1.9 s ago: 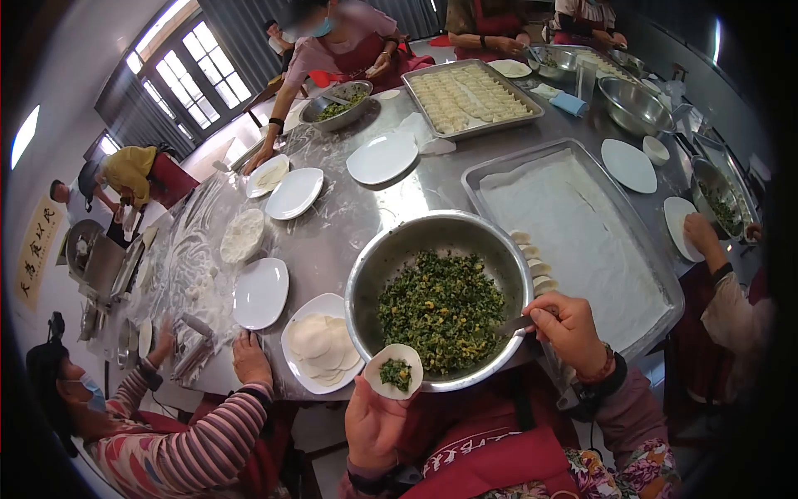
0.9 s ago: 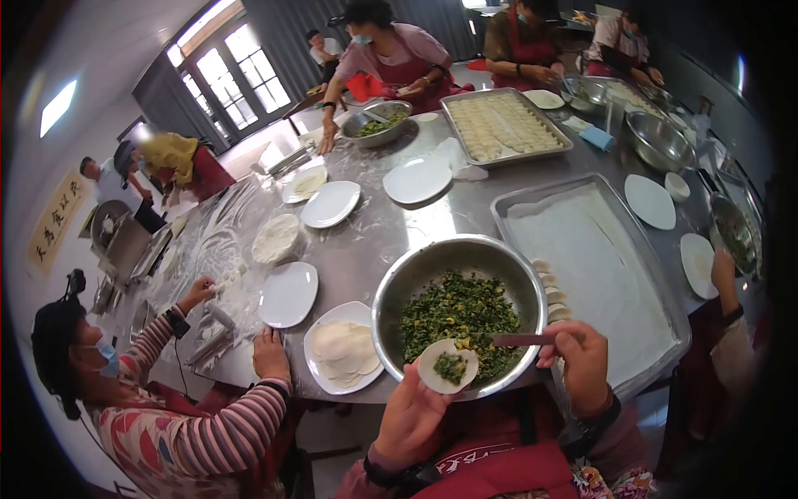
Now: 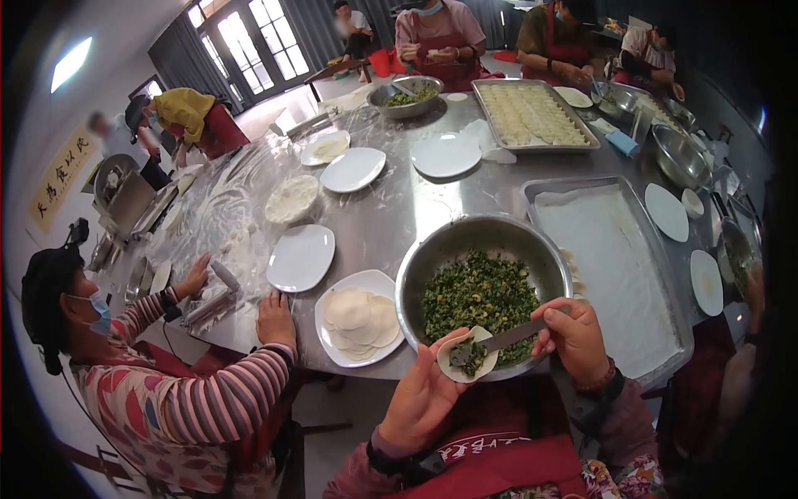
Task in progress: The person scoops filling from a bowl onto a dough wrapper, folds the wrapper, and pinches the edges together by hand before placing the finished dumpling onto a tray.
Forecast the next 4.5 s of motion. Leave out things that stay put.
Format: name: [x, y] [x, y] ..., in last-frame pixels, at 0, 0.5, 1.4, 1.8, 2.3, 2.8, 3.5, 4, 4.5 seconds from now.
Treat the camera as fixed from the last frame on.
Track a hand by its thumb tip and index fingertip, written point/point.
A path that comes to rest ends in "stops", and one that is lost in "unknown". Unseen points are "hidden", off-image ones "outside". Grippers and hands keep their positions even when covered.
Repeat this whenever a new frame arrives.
flat metal filling spatula: [511, 336] [514, 342] [512, 343] [549, 317] hidden hidden [549, 344] stops
dumpling wrapper with green filling: [468, 354] [468, 355] [470, 351] [444, 353] [489, 375] [477, 380] [466, 367] stops
left hand: [419, 342]/[465, 331] [426, 341]/[469, 333] [429, 344]/[468, 332] [394, 344]/[439, 328] [449, 355]/[491, 348] [490, 391]/[493, 358] [470, 384]/[468, 347] stops
right hand: [549, 311]/[536, 317] [568, 317]/[554, 319] [550, 325]/[537, 326] [588, 310]/[579, 312] [520, 394]/[513, 384] [488, 379]/[488, 370] [488, 373]/[485, 358] [490, 372]/[496, 363] [494, 371]/[500, 366]

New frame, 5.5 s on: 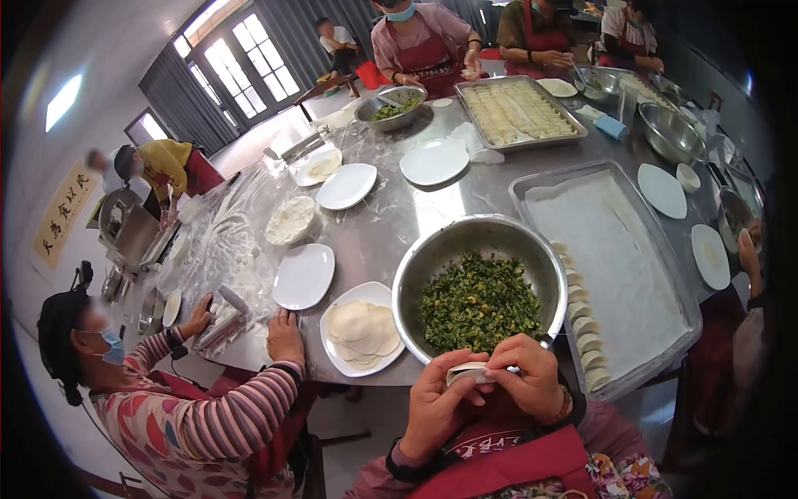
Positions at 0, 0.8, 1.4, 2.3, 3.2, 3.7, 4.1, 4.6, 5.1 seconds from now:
left hand: [472, 377]/[472, 351] [471, 379]/[473, 350] [470, 370]/[462, 338] [468, 372]/[470, 347] [479, 380]/[479, 350] [477, 386]/[470, 349] [473, 386]/[458, 347] [493, 387]/[491, 362] [495, 390]/[487, 359]
right hand: [487, 374]/[491, 364] [485, 375]/[490, 368] [488, 371]/[491, 360] [481, 373]/[484, 363] [481, 367]/[485, 360] [477, 373]/[478, 364] [466, 393]/[457, 370] [488, 384]/[481, 374] [489, 379]/[485, 372]

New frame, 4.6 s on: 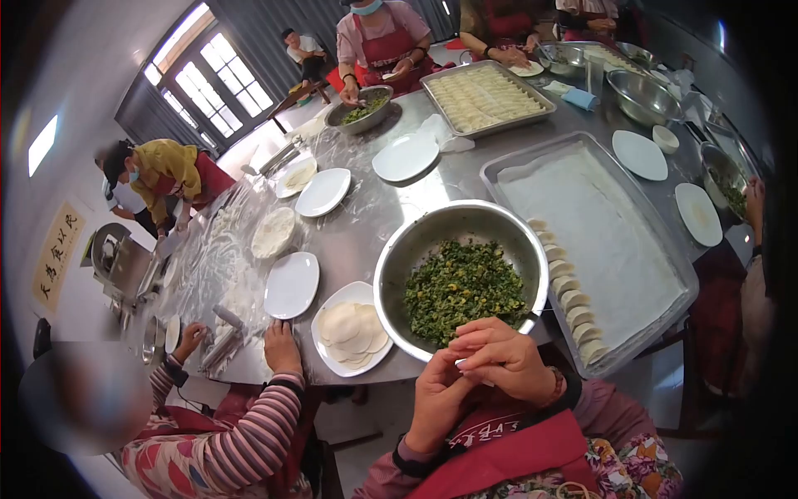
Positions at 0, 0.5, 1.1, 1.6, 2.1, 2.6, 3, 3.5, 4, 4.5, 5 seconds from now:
dumpling wrapper with green filling: [463, 364] [464, 367] [463, 361] [456, 367] [450, 380] [442, 387] [442, 384] [443, 380] [444, 377] [450, 375] [497, 354]
left hand: [478, 370]/[473, 346] [480, 373]/[468, 343] [424, 373]/[452, 345] [406, 368]/[449, 344] [401, 360]/[452, 344] [410, 359]/[453, 351] [408, 362]/[449, 355] [413, 362]/[451, 357] [391, 356]/[444, 346] [394, 360]/[452, 341] [452, 327]/[495, 305]
right hand: [471, 368]/[462, 359] [472, 363]/[465, 356] [471, 354]/[462, 338] [459, 356]/[449, 337] [450, 375]/[435, 367] [439, 384]/[430, 381] [431, 399]/[428, 393] [433, 397]/[433, 393] [444, 371]/[432, 364] [452, 369]/[440, 352] [502, 361]/[491, 331]

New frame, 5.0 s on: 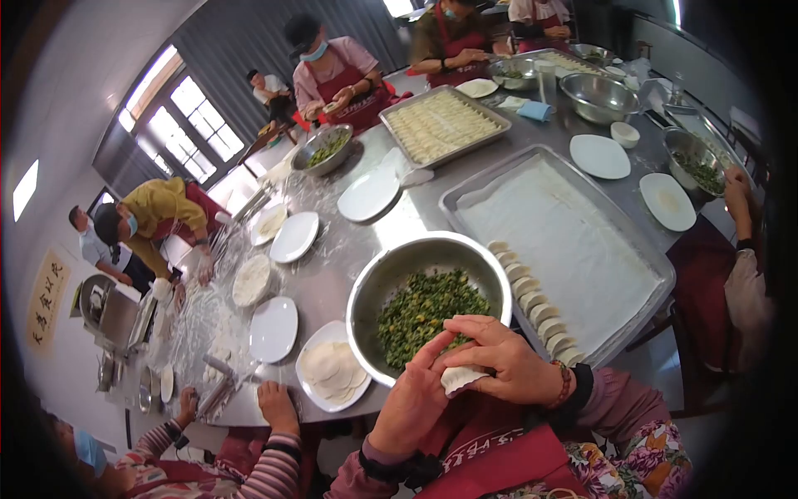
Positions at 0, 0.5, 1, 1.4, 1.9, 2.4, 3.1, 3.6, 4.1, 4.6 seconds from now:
flat metal filling spatula: [495, 336] [495, 336] [495, 336] [495, 336] [495, 336] [495, 336] [484, 339] [472, 295] [486, 327] [490, 315]
dumpling wrapper with green filling: [460, 378] [506, 225] [484, 230] stops
dumpling wrapper with green filling: hidden hidden hidden hidden [309, 360] [330, 359] [327, 357] [334, 392] [390, 387] [383, 375]
left hand: [405, 361]/[452, 334] [334, 355]/[358, 336] [338, 355]/[352, 345] [320, 365]/[333, 355] [304, 381]/[301, 378] [328, 359]/[321, 350] [322, 354]/[315, 353] [320, 401]/[325, 386] [382, 391]/[388, 374] [365, 380]/[376, 362]
right hand: [465, 384]/[448, 359] [505, 223]/[504, 221] [483, 228]/[483, 225] [487, 232]/[485, 230] [491, 233]/[487, 229] [517, 315]/[499, 293] [489, 333]/[482, 328] [469, 296]/[463, 292] [490, 325]/[485, 321] [502, 296]/[492, 299]

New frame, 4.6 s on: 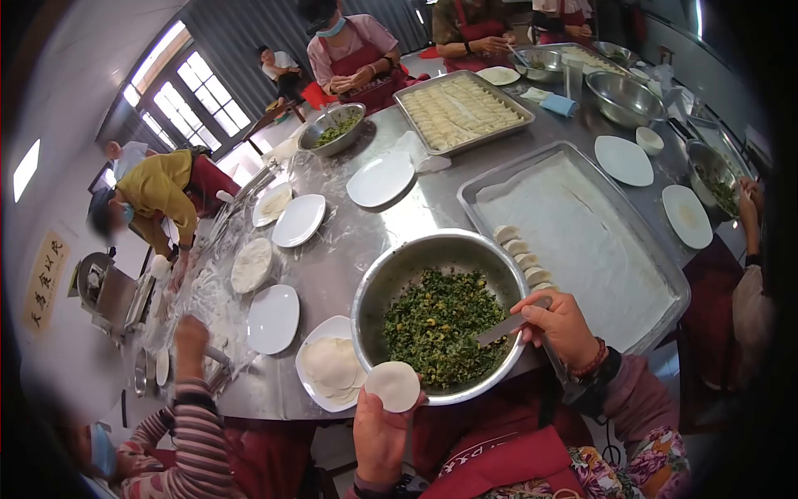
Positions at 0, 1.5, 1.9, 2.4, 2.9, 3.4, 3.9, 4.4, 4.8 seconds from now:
flat metal filling spatula: [509, 324] [517, 342] [514, 332] [463, 358] [444, 360] [440, 352] [449, 360] [444, 381] [464, 362]
dumpling wrapper with green filling: [393, 387] [380, 373] [394, 378] [429, 355] [397, 372] [392, 379] [405, 377] [406, 376] [417, 392]
left hand: [374, 392]/[385, 371] [353, 381]/[369, 360] [364, 386]/[381, 364] [383, 362]/[426, 334] [350, 380]/[390, 351] [343, 387]/[384, 358] [357, 382]/[396, 356] [361, 380]/[400, 356] [359, 392]/[412, 367]
right hand: [526, 309]/[516, 311] [530, 334]/[523, 334] [543, 320]/[531, 321] [494, 395]/[479, 384] [479, 362]/[467, 353] [477, 364]/[464, 356] [482, 382]/[470, 375] [473, 418]/[457, 411] [497, 341]/[484, 347]

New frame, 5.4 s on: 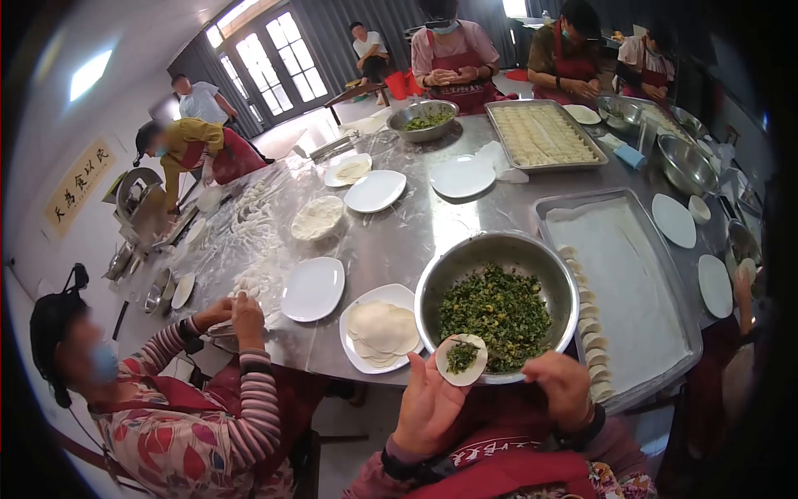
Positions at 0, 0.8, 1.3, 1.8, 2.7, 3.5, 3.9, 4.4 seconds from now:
flat metal filling spatula: [515, 368] [549, 355] hidden hidden hidden [555, 350] stops
dumpling wrapper with green filling: [461, 359] [446, 341] [490, 374] [495, 369] [493, 371] [488, 375] stops
left hand: [408, 351]/[458, 337] [399, 334]/[441, 320] [445, 354]/[492, 347] [506, 390]/[499, 349] [501, 384]/[490, 358] [495, 383]/[491, 358] [492, 387]/[496, 365] [489, 387]/[493, 366]
right hand: [536, 377]/[529, 363] [563, 354]/[561, 350] [519, 389]/[513, 381] [513, 371]/[521, 363] [516, 379]/[523, 369] [511, 379]/[516, 369] [508, 385]/[513, 376] [504, 387]/[508, 379]

